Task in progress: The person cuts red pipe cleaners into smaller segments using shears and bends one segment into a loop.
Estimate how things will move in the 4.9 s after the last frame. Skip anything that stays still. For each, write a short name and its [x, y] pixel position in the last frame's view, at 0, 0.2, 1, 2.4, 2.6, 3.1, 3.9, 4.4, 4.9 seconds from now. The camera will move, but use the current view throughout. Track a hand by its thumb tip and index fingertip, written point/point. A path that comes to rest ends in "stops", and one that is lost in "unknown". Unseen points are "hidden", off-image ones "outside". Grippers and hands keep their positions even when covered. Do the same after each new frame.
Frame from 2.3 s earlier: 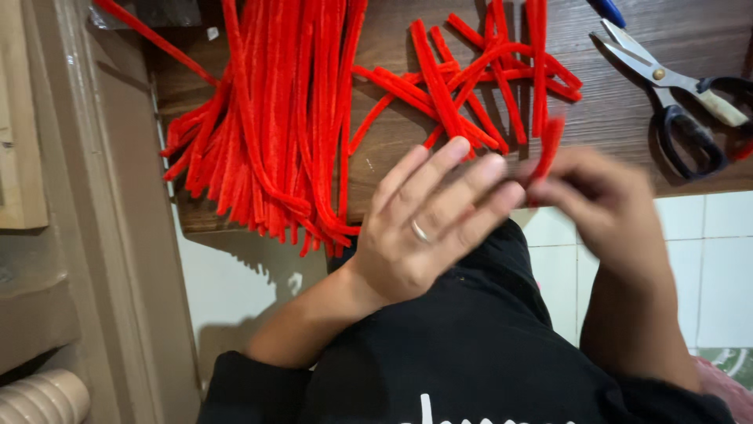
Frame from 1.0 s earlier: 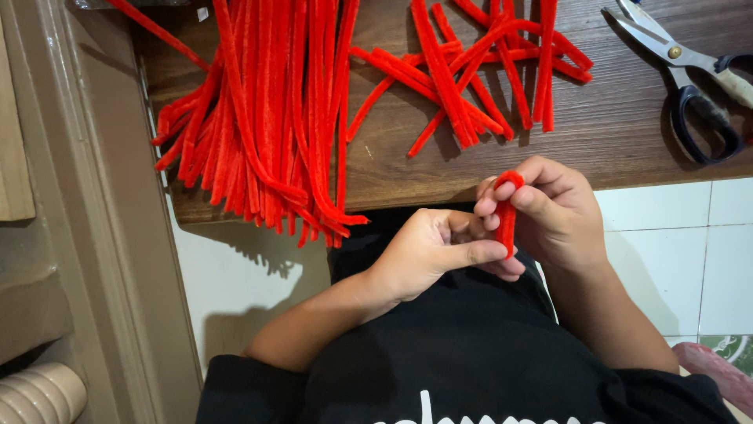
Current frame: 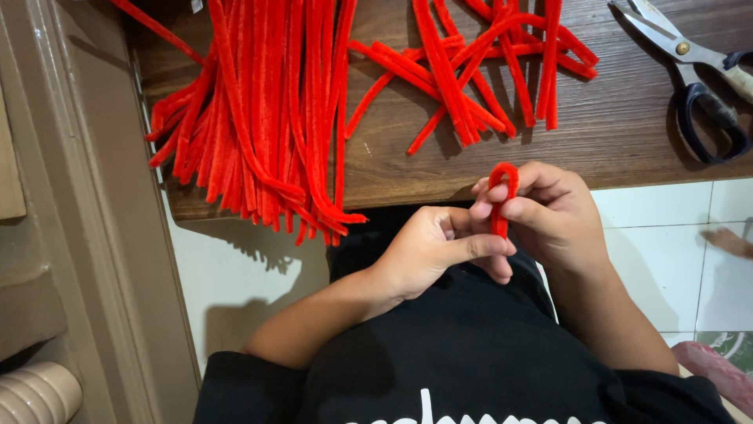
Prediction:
short red pipe cleaner: [501, 200] [507, 208] [527, 212] [599, 33] stops
short red pipe cleaner: [547, 61] [547, 61] [547, 61] [524, 198] [509, 193] [506, 190] [500, 205] [556, 174] [580, 143]
left hand: [504, 244]/[504, 248] [507, 250]/[508, 254] [511, 263]/[517, 260] [465, 197]/[482, 191] [486, 220]/[505, 215] [495, 231]/[507, 235] [500, 239]/[496, 257] [498, 239]/[507, 211] [501, 235]/[513, 218]
right hand: [508, 205]/[500, 192] [542, 186]/[503, 165] [556, 178]/[531, 179] [528, 240]/[521, 236] [512, 222]/[497, 207] [504, 211]/[502, 205] [515, 177]/[493, 178] [557, 157]/[543, 141] [543, 33]/[549, 22]

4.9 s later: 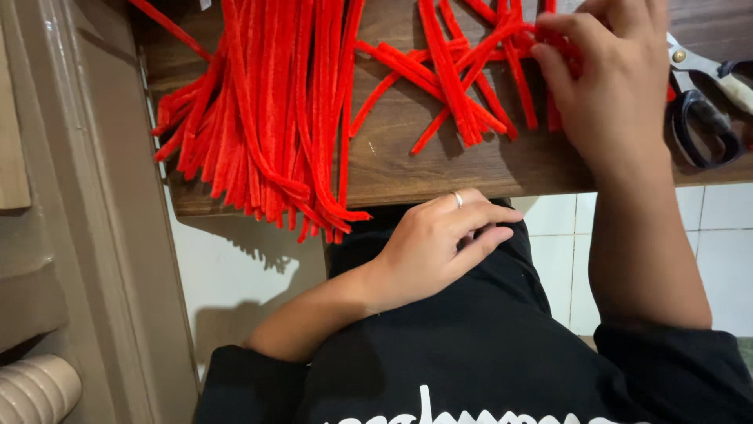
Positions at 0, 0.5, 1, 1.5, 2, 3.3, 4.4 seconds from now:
short red pipe cleaner: [573, 149] [589, 122] [607, 90] stops
short red pipe cleaner: [524, 29] [520, 79] [526, 150] [513, 181] [497, 176] [508, 193] [647, 37]
left hand: [505, 232]/[516, 215] [471, 102]/[472, 73] [461, 165]/[482, 163] [495, 209]/[518, 218] [492, 212]/[493, 221] [501, 223]/[504, 237] [504, 238]/[508, 242]
right hand: [547, 36]/[553, 25] [563, 65]/[570, 62] [533, 174]/[520, 171] [529, 177]/[521, 175] [511, 177]/[509, 174] [529, 149]/[508, 166] [645, 57]/[622, 27]

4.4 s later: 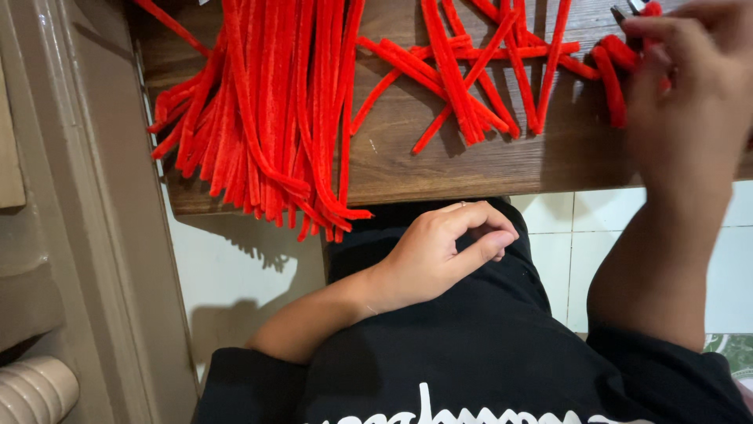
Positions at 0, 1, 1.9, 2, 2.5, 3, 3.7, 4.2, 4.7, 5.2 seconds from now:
short red pipe cleaner: [653, 35] [657, 52] stops
short red pipe cleaner: [553, 59] [509, 139] [531, 188] [529, 188] [522, 188] [533, 200] [521, 183] [570, 40] stops
short red pipe cleaner: [519, 71] [519, 71] [519, 71] [519, 71] [519, 71] [519, 71] [519, 71] [519, 71] [509, 143] [538, 145]
left hand: [508, 237]/[512, 241] [484, 144]/[502, 108] [513, 222]/[532, 221] [514, 224]/[533, 223] [518, 237]/[519, 240] [521, 248]/[521, 250] [509, 223]/[515, 216] [488, 203]/[503, 189] [469, 118]/[507, 88] [452, 141]/[438, 99]
right hand: [650, 55]/[627, 25] [538, 146]/[515, 159] [544, 178]/[526, 174] [541, 175]/[524, 173] [547, 166]/[520, 179] [570, 161]/[508, 170] [544, 171]/[511, 152] [492, 95]/[521, 95] [526, 173]/[528, 173] [545, 209]/[542, 204]

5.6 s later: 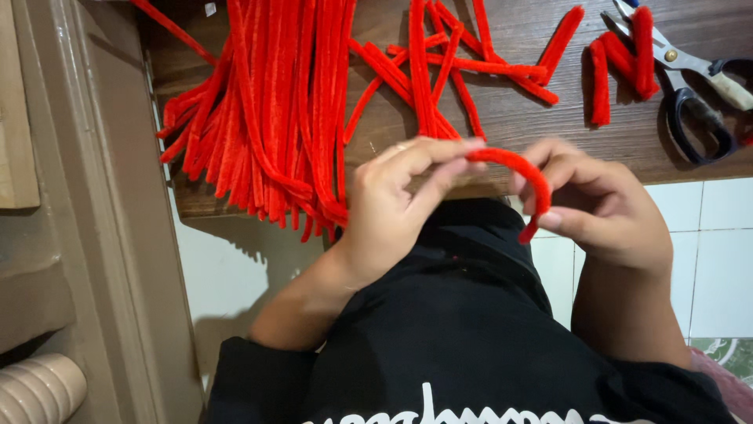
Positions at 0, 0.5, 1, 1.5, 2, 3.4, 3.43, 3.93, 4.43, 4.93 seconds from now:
short red pipe cleaner: [529, 174] [516, 184] [516, 177] [515, 188] [516, 195] [619, 14] stops
short red pipe cleaner: [485, 66] [485, 66] [485, 66] [485, 66] [485, 66] [488, 70] [488, 72] [554, 109] [602, 148] [540, 155]
left hand: [467, 162]/[480, 146] [504, 216]/[517, 212] [502, 216]/[514, 215] [514, 233]/[520, 238] [516, 239]/[521, 245] [458, 149]/[488, 117] [444, 136]/[484, 103] [487, 116]/[495, 71] [502, 141]/[497, 113] [441, 140]/[461, 125]
right hand: [537, 216]/[531, 209] [528, 196]/[525, 184] [523, 194]/[524, 186] [539, 173]/[532, 171] [535, 172]/[513, 173] [541, 72]/[548, 78] [554, 73]/[555, 80] [646, 118]/[642, 117] [748, 154]/[716, 162] [637, 164]/[646, 149]

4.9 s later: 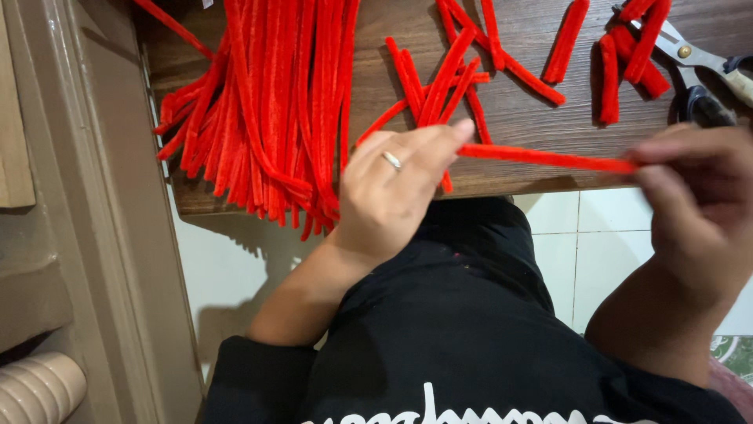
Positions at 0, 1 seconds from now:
short red pipe cleaner: [547, 159] [526, 162]
left hand: [444, 142]/[466, 127] [507, 209]/[525, 216]
right hand: [646, 166]/[656, 150] [523, 204]/[503, 205]

